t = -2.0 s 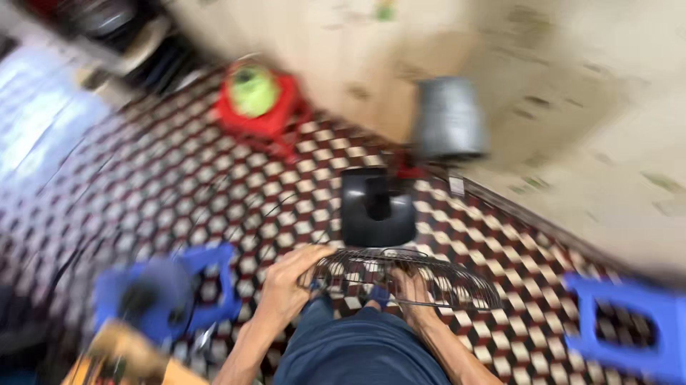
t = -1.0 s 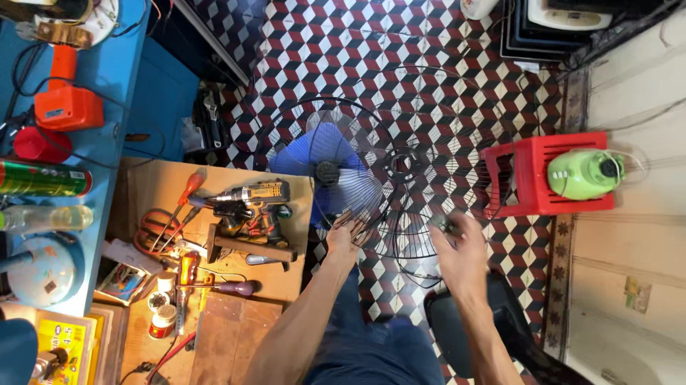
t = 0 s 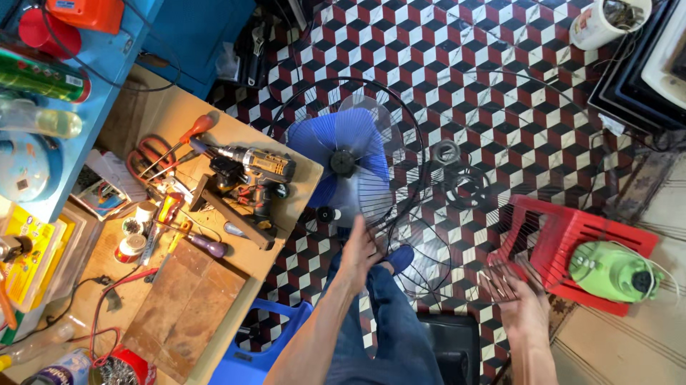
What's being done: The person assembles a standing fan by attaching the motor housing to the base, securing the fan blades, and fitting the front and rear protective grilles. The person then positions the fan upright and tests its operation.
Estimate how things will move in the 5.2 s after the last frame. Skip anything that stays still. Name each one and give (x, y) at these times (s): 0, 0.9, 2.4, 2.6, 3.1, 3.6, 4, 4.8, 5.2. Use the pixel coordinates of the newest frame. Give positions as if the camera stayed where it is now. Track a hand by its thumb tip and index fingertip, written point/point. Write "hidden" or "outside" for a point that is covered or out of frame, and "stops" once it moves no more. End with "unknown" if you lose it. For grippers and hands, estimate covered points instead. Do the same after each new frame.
black wire rear fan grille: (467, 187) (538, 217) (473, 178) (424, 166) (340, 167) hidden hidden hidden hidden
black-rimmed front grille with translucent fan blades: (343, 163) (382, 153) (483, 163) (434, 150) (343, 152) (406, 250) stops
left hand: (358, 230)/(364, 232) (369, 230)/(364, 218) (378, 228)/(364, 229) (365, 227)/(342, 216) (332, 236)/(324, 235) (369, 193)/(357, 186) (406, 218)/(403, 190) (428, 294)/(447, 272) outside
right hand: (510, 281)/(520, 261) (528, 293)/(542, 281) (488, 243)/(486, 235) (450, 220)/(454, 211) (389, 205)/(394, 200) (474, 214)/(486, 205) (522, 284)/(541, 274) (447, 379)/(475, 382) outside

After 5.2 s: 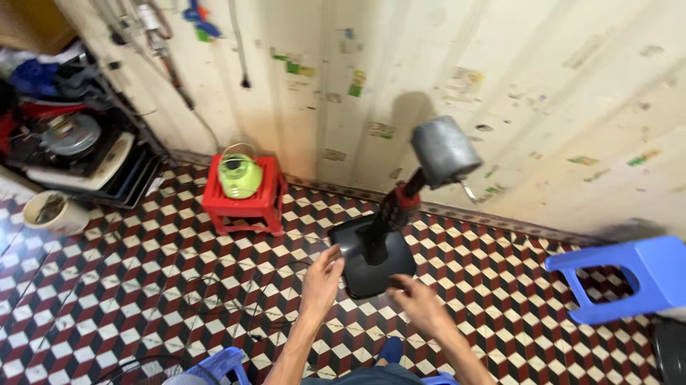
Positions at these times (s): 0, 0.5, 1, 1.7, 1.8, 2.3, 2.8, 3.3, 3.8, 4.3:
fan stand with grey motor housing and black base: (405, 196) (413, 197) (415, 196) (421, 194) (420, 195) (421, 194) (423, 194) (423, 188) (418, 175) (414, 171)
left hand: (342, 262)/(338, 248) (426, 255)/(417, 242) (430, 235)/(423, 226) (452, 148)/(413, 134) (459, 143)/(408, 125) (463, 145)/(406, 131) (463, 144)/(408, 131) (445, 136)/(402, 137) (433, 112)/(422, 129) (424, 104)/(421, 124)
right hand: (392, 287)/(391, 276) (476, 195)/(473, 201) (472, 194)/(460, 204) (473, 198)/(462, 208) (473, 198)/(462, 206) (473, 198)/(459, 209) (472, 198)/(464, 205) (466, 152)/(484, 132) (429, 145)/(455, 111) (426, 134)/(447, 107)

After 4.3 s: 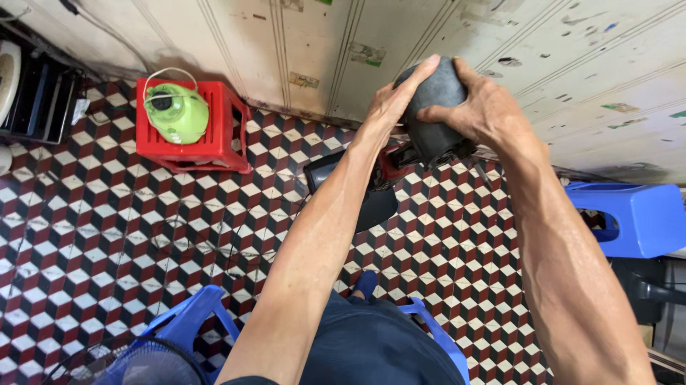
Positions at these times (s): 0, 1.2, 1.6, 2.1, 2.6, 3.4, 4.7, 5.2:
fan stand with grey motor housing and black base: (402, 155) (453, 178) (444, 168) (442, 165) (441, 167) (429, 154) (411, 159) (406, 160)
left hand: (428, 65)/(420, 80) (434, 201)/(434, 197) (485, 194)/(480, 191) (487, 194)/(473, 193) (482, 192)/(467, 189) (471, 193)/(456, 191) (472, 190)/(460, 190) (473, 188)/(462, 190)
right hand: (425, 118)/(464, 61) (565, 143)/(525, 154) (441, 114)/(426, 88) (429, 112)/(416, 98) (432, 108)/(413, 100) (432, 86)/(406, 68) (456, 77)/(418, 68) (452, 77)/(419, 72)

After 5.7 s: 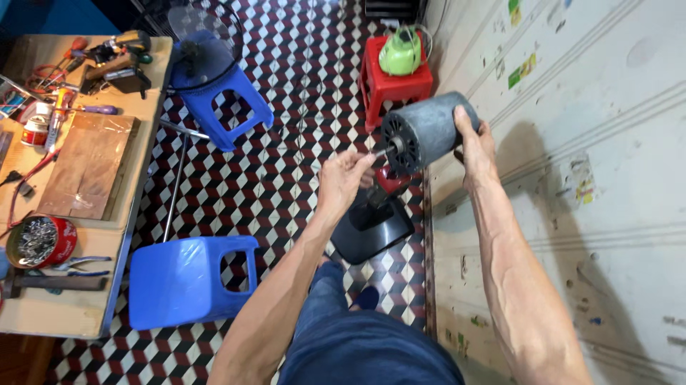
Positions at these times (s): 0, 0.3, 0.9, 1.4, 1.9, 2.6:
left hand: (371, 157)/(372, 161) (374, 161)/(368, 156) (373, 158)/(372, 160) (346, 199)/(330, 181) (274, 328)/(268, 316) (263, 355)/(292, 334)
right hand: (461, 111)/(465, 118) (484, 133)/(467, 136) (453, 169)/(438, 167) (422, 192)/(415, 185) (354, 256)/(363, 230) (399, 267)/(402, 250)

